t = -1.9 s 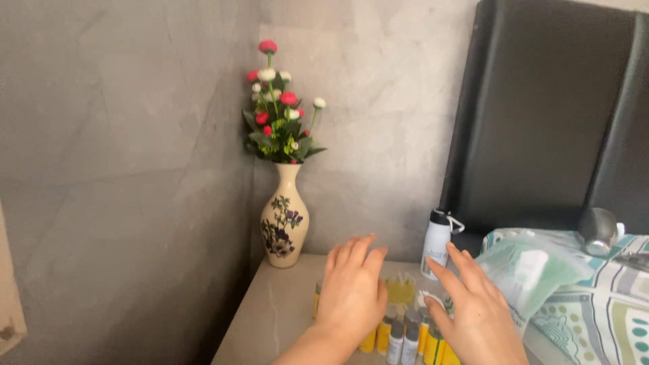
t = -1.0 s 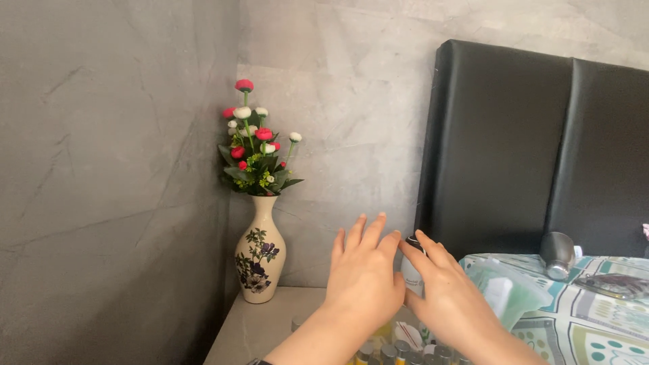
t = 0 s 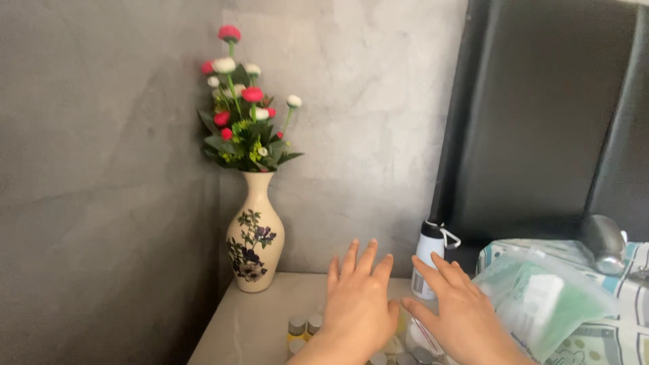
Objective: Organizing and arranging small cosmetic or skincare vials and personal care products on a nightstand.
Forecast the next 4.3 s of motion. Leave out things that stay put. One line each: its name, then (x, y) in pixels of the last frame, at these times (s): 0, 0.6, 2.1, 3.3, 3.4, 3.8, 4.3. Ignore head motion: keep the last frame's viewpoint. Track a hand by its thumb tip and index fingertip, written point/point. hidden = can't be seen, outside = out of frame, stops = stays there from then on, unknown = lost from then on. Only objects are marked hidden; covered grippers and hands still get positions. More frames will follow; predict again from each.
translucent green personal care kit pouch: (548, 301) (548, 301) (548, 301) (565, 298) (576, 293) (541, 260) (492, 253)
left hand: (391, 304)/(386, 258) (396, 316)/(388, 257) (546, 312)/(544, 242) (531, 330)/(531, 254) (533, 328)/(527, 251) (553, 281)/(484, 206) (496, 259)/(481, 234)
right hand: (407, 304)/(419, 257) (405, 320)/(412, 270) (544, 308)/outside (575, 282)/(609, 254) (584, 268)/(618, 236) (552, 228)/(591, 182) (543, 214)/(593, 179)

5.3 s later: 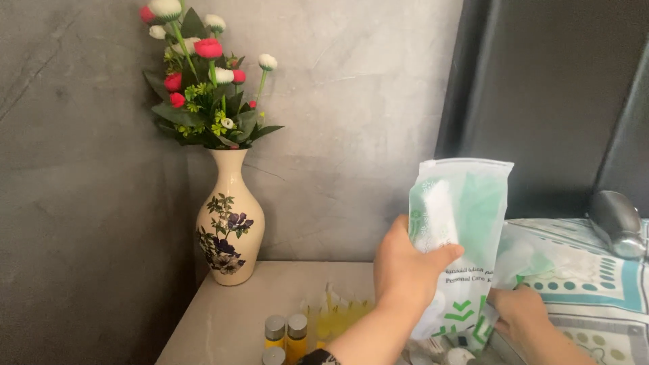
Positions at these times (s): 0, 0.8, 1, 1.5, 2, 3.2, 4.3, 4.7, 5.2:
translucent green personal care kit pouch: (458, 248) (546, 223) outside hidden hidden hidden hidden hidden hidden
translucent green personal care kit pouch: (522, 266) outside outside hidden hidden hidden hidden hidden hidden
left hand: (459, 250)/(430, 231) (543, 239)/(495, 205) outside/(583, 190) unknown
right hand: (486, 290)/(497, 292) (622, 246)/outside outside unknown

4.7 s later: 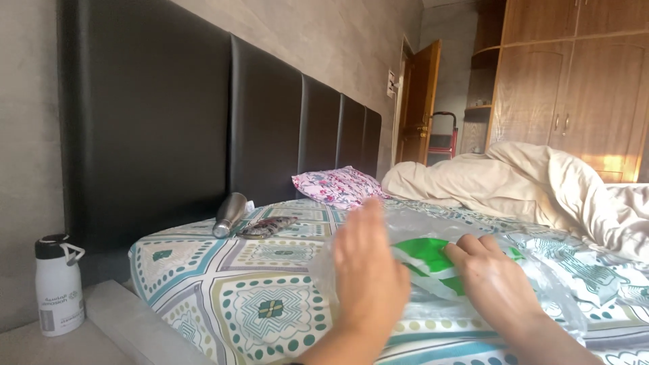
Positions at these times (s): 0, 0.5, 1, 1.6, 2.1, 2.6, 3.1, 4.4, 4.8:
yellow vial with silver cap: hidden hidden hidden hidden hidden hidden hidden (106, 347) (110, 364)
yellow vial with silver cap: hidden hidden hidden hidden hidden hidden outside (136, 334) (134, 345)
left hand: (390, 260)/(371, 199) (393, 298)/(400, 269) (404, 303)/(406, 262) (307, 295)/(301, 229) (122, 344)/(127, 274) outside outside (99, 324)/(109, 321) (111, 334)/(113, 333)
right hand: (468, 273)/(447, 247) (459, 286)/(448, 256) (463, 284)/(449, 255) (373, 262)/(372, 229) (182, 341)/(162, 295) outside outside (138, 330)/(136, 310) (138, 342)/(131, 324)

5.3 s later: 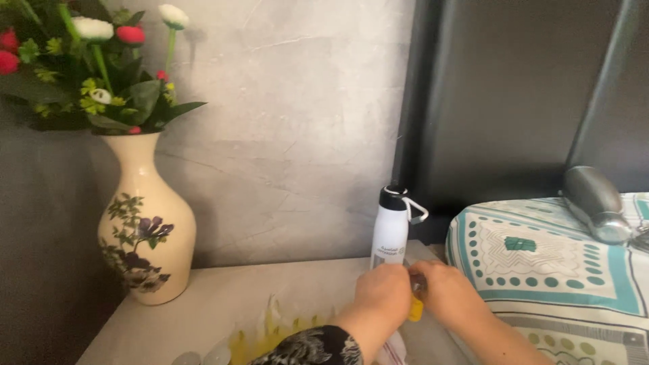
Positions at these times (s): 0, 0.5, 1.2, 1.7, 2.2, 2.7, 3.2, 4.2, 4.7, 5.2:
yellow vial with silver cap: (416, 301) (415, 298) (438, 314) stops
yellow vial with silver cap: hidden hidden outside outside outside hidden hidden (438, 314) hidden hidden
yellow vial with silver cap: hidden hidden outside outside outside outside outside (459, 303) (445, 316) (449, 318)
left hand: (399, 288)/(399, 287) (401, 294)/(404, 282) (413, 320)/(414, 281) (427, 364)/(422, 341) outside outside outside (443, 289)/(454, 281) (422, 294)/(422, 289) (436, 297)/(436, 290)
right hand: (418, 293)/(409, 273) (416, 285)/(409, 271) (443, 317)/(435, 258) (469, 363)/(443, 305) outside outside outside (476, 299)/(469, 274) (447, 306)/(448, 287) (455, 311)/(451, 288)

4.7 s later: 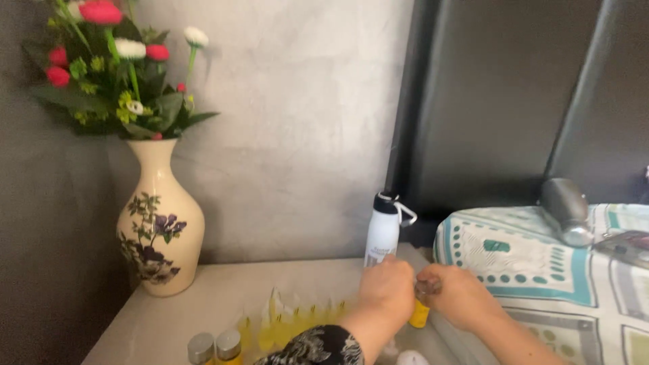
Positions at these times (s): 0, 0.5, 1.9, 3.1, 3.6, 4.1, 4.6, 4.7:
yellow vial with silver cap: (421, 307) (424, 308) (428, 326) stops
round white wrapped soap: (411, 359) (411, 359) (411, 359) (411, 359) (416, 362) (421, 364) (429, 342) (431, 336)
left hand: (400, 286)/(401, 282) (412, 288)/(412, 283) (397, 301)/(401, 284) (374, 316)/(392, 286) (380, 335)/(398, 306) (392, 352)/(407, 327) (411, 352)/(420, 330) (409, 359)/(423, 334)
right hand: (421, 296)/(423, 281) (428, 301)/(426, 282) (418, 299)/(418, 249) (446, 310)/(427, 252) (457, 352)/(424, 319) outside/(403, 340) outside/(400, 349) outside/(396, 351)

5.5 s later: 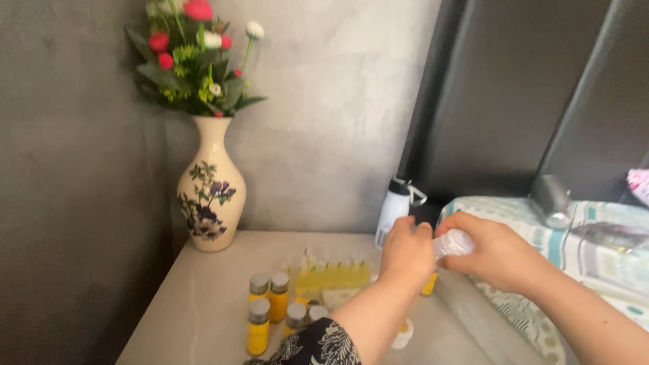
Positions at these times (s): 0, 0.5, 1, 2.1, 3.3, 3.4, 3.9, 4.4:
round white wrapped soap: (456, 243) (484, 234) (590, 255) outside outside outside outside outside
stack of round white wrapped soaps: (439, 247) (468, 237) (540, 242) outside outside outside outside outside
left hand: (423, 222)/(410, 217) (471, 213)/(482, 219) (575, 232)/(553, 231) outside outside outside outside outside
right hand: (441, 264)/(444, 236) (456, 253)/(452, 225) (553, 274)/(539, 233) outside outside outside outside outside

